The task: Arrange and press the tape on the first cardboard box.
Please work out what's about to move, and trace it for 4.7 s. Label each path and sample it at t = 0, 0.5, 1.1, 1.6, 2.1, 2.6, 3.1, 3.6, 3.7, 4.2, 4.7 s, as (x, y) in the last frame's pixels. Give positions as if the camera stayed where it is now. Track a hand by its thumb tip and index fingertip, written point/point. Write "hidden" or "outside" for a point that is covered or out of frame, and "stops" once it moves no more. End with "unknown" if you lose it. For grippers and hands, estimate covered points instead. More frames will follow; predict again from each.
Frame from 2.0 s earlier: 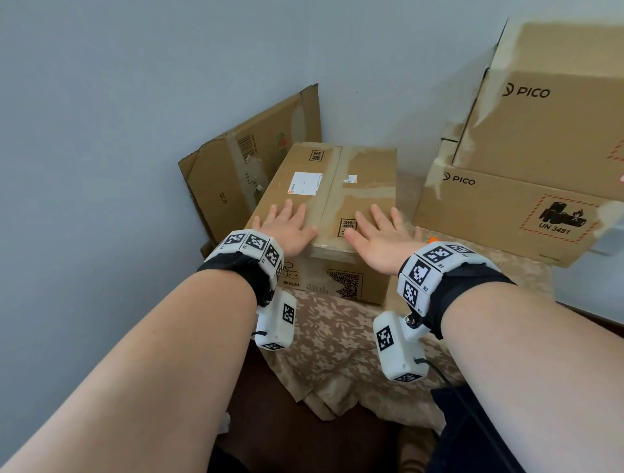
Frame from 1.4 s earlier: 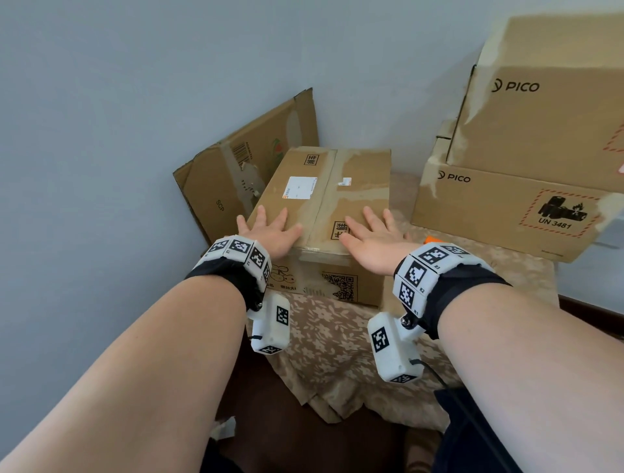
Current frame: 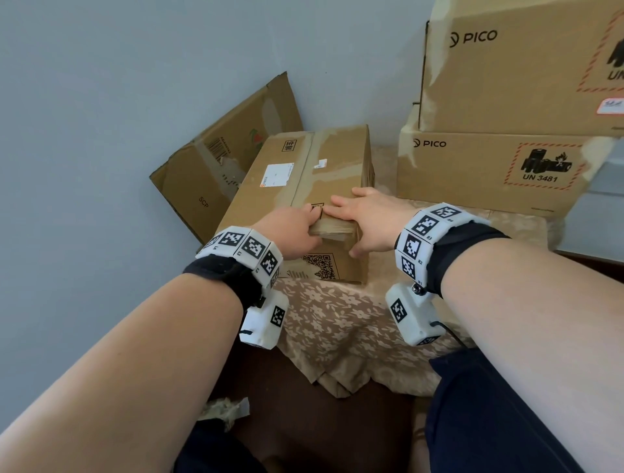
taped cardboard box with white label: (302, 197) (302, 197) (301, 198) (301, 198) (310, 195) (333, 192) (340, 196) stops
left hand: (322, 235)/(320, 207) (323, 247)/(319, 210) (313, 248)/(321, 204) (308, 253)/(320, 199) (305, 250)/(319, 200) (292, 252)/(297, 211) (299, 261)/(307, 210) (311, 261)/(306, 212) (311, 258)/(306, 210) (312, 250)/(307, 205) (315, 241)/(310, 210)
right hand: (348, 254)/(322, 202) (335, 241)/(318, 207) (332, 234)/(318, 208) (350, 256)/(322, 204) (350, 223)/(332, 201) (355, 233)/(343, 209) (321, 233)/(328, 221) (320, 232)/(323, 215) (319, 232)/(321, 213) (320, 232)/(317, 211) (322, 235)/(317, 209)

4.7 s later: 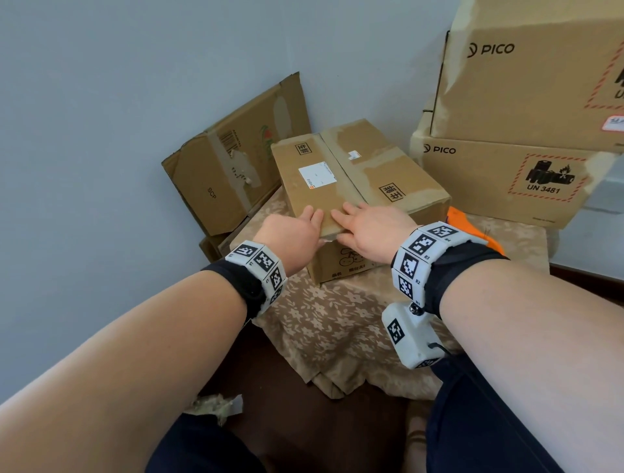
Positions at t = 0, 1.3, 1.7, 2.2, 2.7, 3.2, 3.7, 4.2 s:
taped cardboard box with white label: (357, 195) (342, 191) (342, 194) (343, 195) (339, 193) (333, 189) (335, 190) (339, 187)
left hand: (327, 236)/(323, 206) (360, 212)/(345, 187) (364, 223)/(344, 189) (366, 225)/(346, 190) (342, 240)/(339, 191) (377, 217)/(358, 189) (379, 234)/(353, 201) (399, 218)/(349, 220)
right hand: (335, 230)/(330, 206) (357, 197)/(348, 187) (351, 204)/(347, 190) (351, 204)/(348, 190) (371, 183)/(362, 186) (380, 184)/(370, 186) (387, 190)/(374, 189) (393, 188)/(382, 189)

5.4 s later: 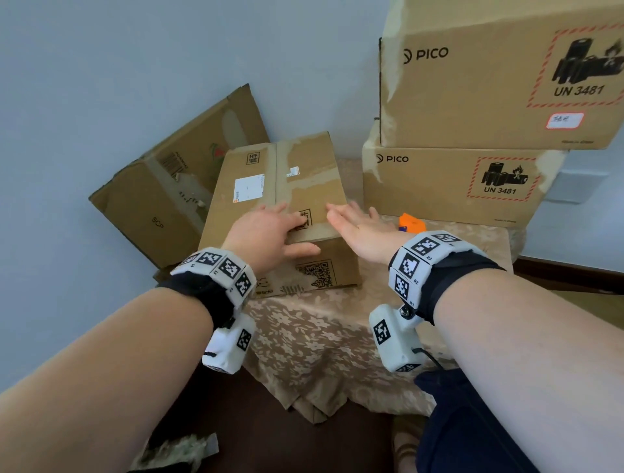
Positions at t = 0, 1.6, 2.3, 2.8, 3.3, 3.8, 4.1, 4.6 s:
taped cardboard box with white label: (281, 210) (273, 208) (269, 210) (273, 210) (268, 213) (258, 237) (241, 238) (242, 248)
right hand: (330, 212)/(326, 204) (222, 263)/(237, 217) (196, 258)/(230, 214) (211, 273)/(225, 221) (283, 257)/(293, 205) (268, 262)/(279, 271) (281, 254)/(274, 252) (328, 209)/(338, 183)

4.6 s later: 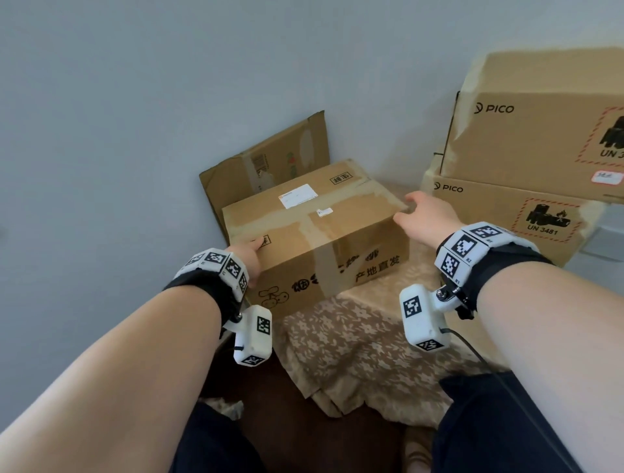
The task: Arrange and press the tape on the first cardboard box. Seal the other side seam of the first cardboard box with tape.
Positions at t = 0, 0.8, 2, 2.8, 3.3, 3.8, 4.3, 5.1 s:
taped cardboard box with white label: (320, 234) (328, 239) (355, 233) (361, 221) (363, 218) (355, 236) (342, 238) (342, 238)
orange and blue tape dispenser: hidden hidden hidden (463, 258) (475, 258) (438, 217) (382, 216) (374, 231)
left hand: (253, 276)/(261, 241) (253, 258)/(250, 230) (328, 265)/(344, 232) (397, 235)/(391, 228) (385, 237)/(390, 235) (371, 239)/(367, 248) (325, 197)/(336, 211) (261, 219)/(266, 226)
right hand: (397, 214)/(404, 197) (396, 216)/(408, 233) (430, 251)/(427, 261) (447, 283)/(445, 273) (488, 248)/(466, 242) (461, 192)/(469, 197) (399, 189)/(412, 199) (374, 199)/(397, 219)

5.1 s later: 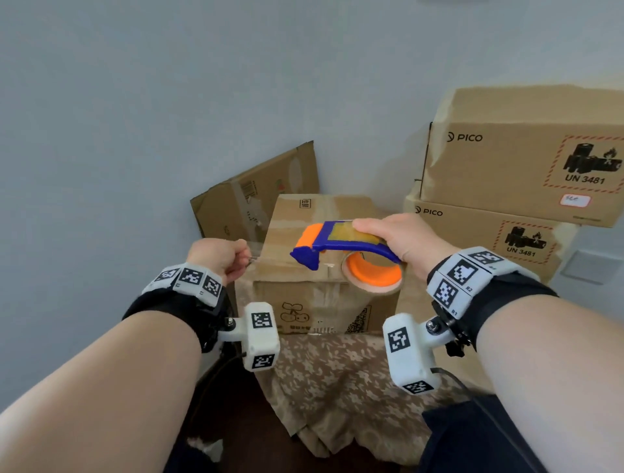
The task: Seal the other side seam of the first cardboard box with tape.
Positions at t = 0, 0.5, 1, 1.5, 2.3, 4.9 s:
taped cardboard box with white label: (320, 268) (320, 268) (320, 268) (320, 268) (320, 268) (285, 255)
orange and blue tape dispenser: (349, 250) (354, 253) (349, 244) (340, 244) (332, 251) (316, 261)
left hand: (243, 241)/(246, 248) (256, 252)/(258, 255) (256, 244)/(257, 250) (251, 251)/(251, 259) (258, 269)/(260, 277) (259, 263)/(278, 274)
right hand: (352, 220)/(374, 240) (349, 226)/(370, 245) (341, 215)/(367, 236) (324, 220)/(349, 234) (344, 229)/(348, 239) (295, 253)/(330, 242)

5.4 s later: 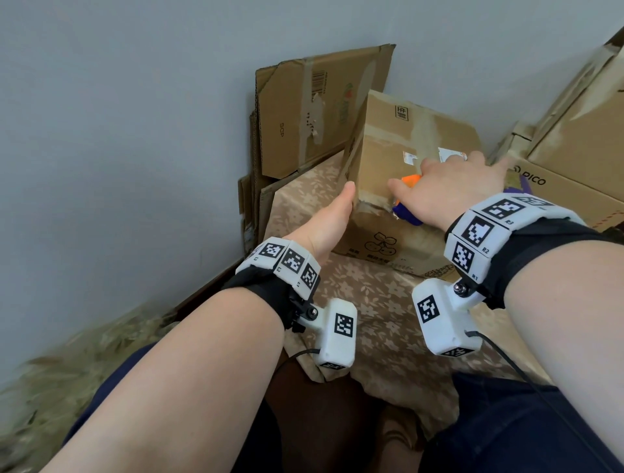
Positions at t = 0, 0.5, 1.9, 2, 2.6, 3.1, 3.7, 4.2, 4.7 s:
taped cardboard box with white label: (405, 182) (414, 181) (437, 176) (438, 177) (447, 182) (446, 179) (453, 180) (451, 178) (461, 182)
orange and blue tape dispenser: (408, 199) (405, 199) (435, 181) (441, 180) (502, 198) (493, 202) (489, 204) (498, 206) (558, 234)
left hand: (361, 176)/(353, 197) (367, 226)/(370, 175) (358, 194)/(361, 180) (358, 194)/(361, 182) (355, 190)/(371, 162) (347, 195)/(372, 160) (388, 235)/(399, 169) (395, 243)/(406, 174) (403, 240)/(410, 175)
right hand: (395, 181)/(430, 182) (417, 173)/(427, 180) (456, 141)/(450, 173) (459, 144)/(454, 174) (511, 170)/(537, 195) (496, 175)/(533, 194) (492, 177)/(529, 195) (504, 181)/(547, 202) (557, 213)/(601, 233)

